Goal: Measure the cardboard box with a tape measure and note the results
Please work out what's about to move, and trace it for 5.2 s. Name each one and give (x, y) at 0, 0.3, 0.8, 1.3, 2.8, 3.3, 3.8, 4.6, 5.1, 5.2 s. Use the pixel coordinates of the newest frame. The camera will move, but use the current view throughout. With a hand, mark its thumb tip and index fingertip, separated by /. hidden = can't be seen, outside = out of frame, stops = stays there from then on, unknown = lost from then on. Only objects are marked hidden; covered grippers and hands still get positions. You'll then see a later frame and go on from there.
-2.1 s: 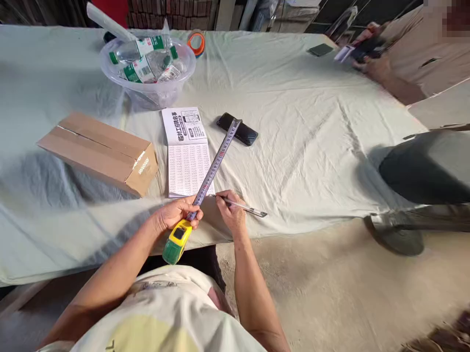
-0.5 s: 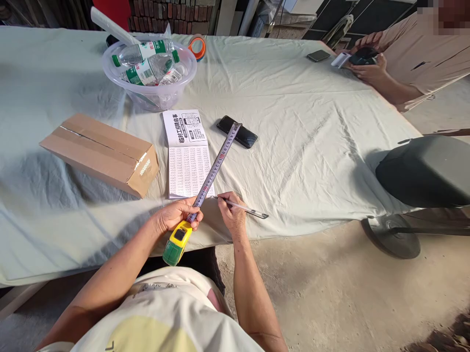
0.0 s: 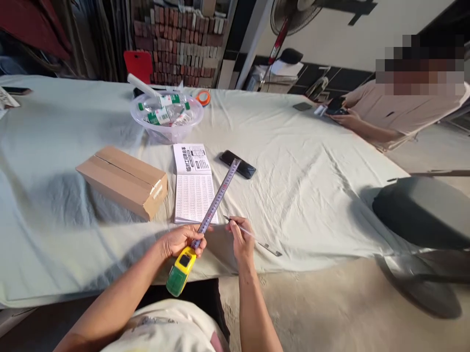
yellow and green tape measure: (181, 271) (176, 273) (176, 272) (175, 274) (138, 324) (158, 313) (128, 321) (145, 278) (106, 242) (110, 235)
clear pen: (253, 236) (250, 239) (239, 236) (240, 238) (275, 216) (307, 203) (351, 185) (211, 257) (232, 237) (226, 235)
left hand: (204, 237)/(212, 232) (196, 240)/(202, 240) (195, 241)/(199, 239) (195, 246)/(199, 245) outside/(190, 293) outside/(181, 296) (145, 351)/(159, 294) (145, 276)/(139, 235) (113, 249)/(98, 217) (115, 243)/(110, 214)
right hand: (233, 221)/(230, 219) (233, 220)/(229, 217) (225, 220)/(225, 217) (224, 223)/(225, 219) (271, 243)/(270, 247) unknown

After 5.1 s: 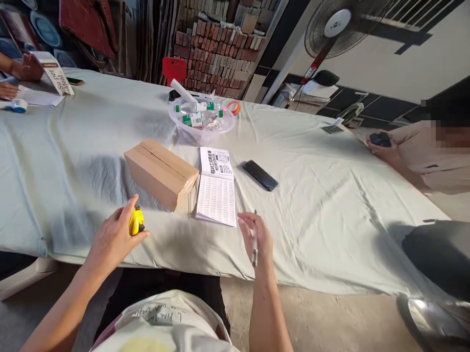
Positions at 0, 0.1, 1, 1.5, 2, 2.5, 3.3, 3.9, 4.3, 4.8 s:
clear pen: (255, 240) (247, 237) (223, 225) (241, 208) (275, 187) (237, 186) (237, 190) (242, 188) (251, 191) (247, 190)
cardboard box: (162, 174) (162, 174) (162, 174) (154, 152) (148, 151) stops
left hand: (145, 228)/(136, 197) (145, 223)/(144, 196) (179, 220)/(179, 214) (192, 192)/(196, 178) (207, 170)/(207, 172) (208, 166)/(208, 167) (211, 169)/(207, 164) (211, 168)/(211, 160) (215, 169)/(215, 159) (213, 170)/(210, 157)
right hand: (240, 219)/(240, 216) (235, 220)/(236, 215) (218, 213)/(215, 214) (235, 193)/(231, 193) (268, 170)/(266, 169) (231, 177)/(228, 173) (231, 181)/(228, 178) (235, 179)/(235, 174) (243, 176)/(247, 179) (237, 178)/(242, 181)

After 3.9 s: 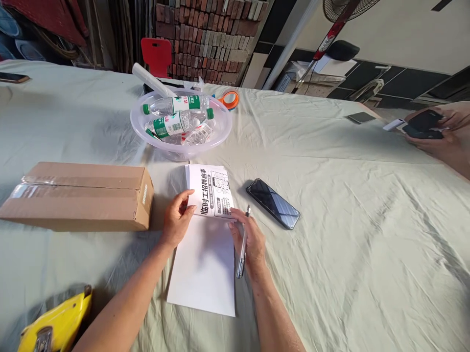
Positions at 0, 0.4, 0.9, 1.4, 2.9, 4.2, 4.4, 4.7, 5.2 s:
clear pen: (243, 242) (257, 246) (252, 244) (252, 245) (244, 246) (237, 246) stops
left hand: (193, 206)/(193, 193) (198, 211)/(199, 191) (196, 210)/(193, 187) (197, 209)/(194, 193) (195, 208)/(191, 190) (188, 210)/(195, 204) (197, 215)/(205, 217) (201, 219)/(208, 224) (204, 220)/(208, 224)
right hand: (232, 223)/(231, 215) (243, 218)/(250, 220) (235, 221)/(243, 224) (237, 222)/(244, 226) (227, 225)/(232, 227) (224, 225)/(227, 228) stops

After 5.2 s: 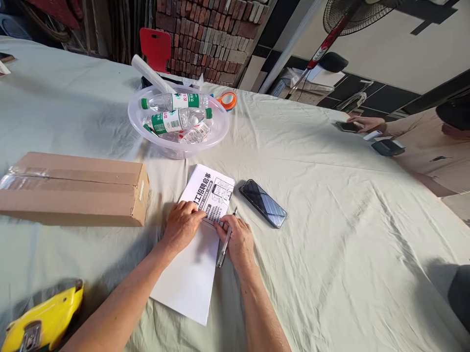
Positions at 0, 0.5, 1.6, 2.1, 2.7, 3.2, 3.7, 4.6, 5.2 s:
notepad of printed paper sheets: (198, 237) (196, 237) (194, 235) stops

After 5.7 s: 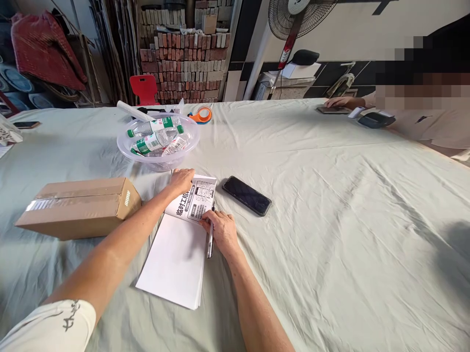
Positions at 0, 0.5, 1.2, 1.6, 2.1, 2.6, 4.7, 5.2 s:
clear pen: (211, 233) (211, 232) (212, 232) (215, 235) (221, 234) (226, 230) hidden (215, 229)
left hand: (192, 181)/(194, 180) (187, 178)/(195, 177) (187, 224)/(193, 223) (195, 237)/(196, 224) (197, 239)/(199, 223) (191, 236)/(194, 221) (204, 222)/(180, 204) (172, 225)/(167, 208)
right hand: (202, 219)/(204, 221) (202, 219)/(204, 220) (202, 220)/(204, 221) (205, 223)/(207, 224) (206, 224)/(209, 223) (214, 220)/(212, 219) unknown

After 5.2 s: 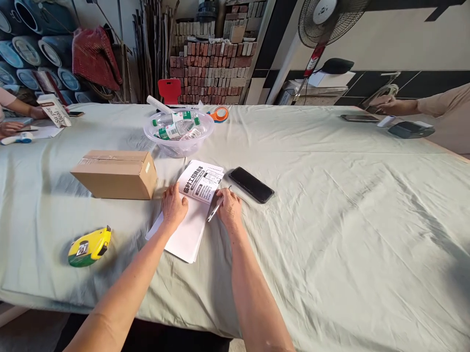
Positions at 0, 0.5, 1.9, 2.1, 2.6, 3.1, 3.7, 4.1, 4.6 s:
clear pen: (217, 205) (228, 205) (226, 226) (218, 225) stops
left hand: (181, 197)/(179, 182) (180, 199)/(179, 185) (170, 197)/(165, 200) (169, 201)/(164, 202) (161, 191)/(159, 191) (168, 204)/(167, 204) (163, 188)/(162, 188) (163, 189)/(161, 190) (161, 195)/(159, 195)
right hand: (220, 200)/(217, 197) (218, 192)/(220, 192) (212, 210)/(213, 209) (208, 216)/(209, 213) stops

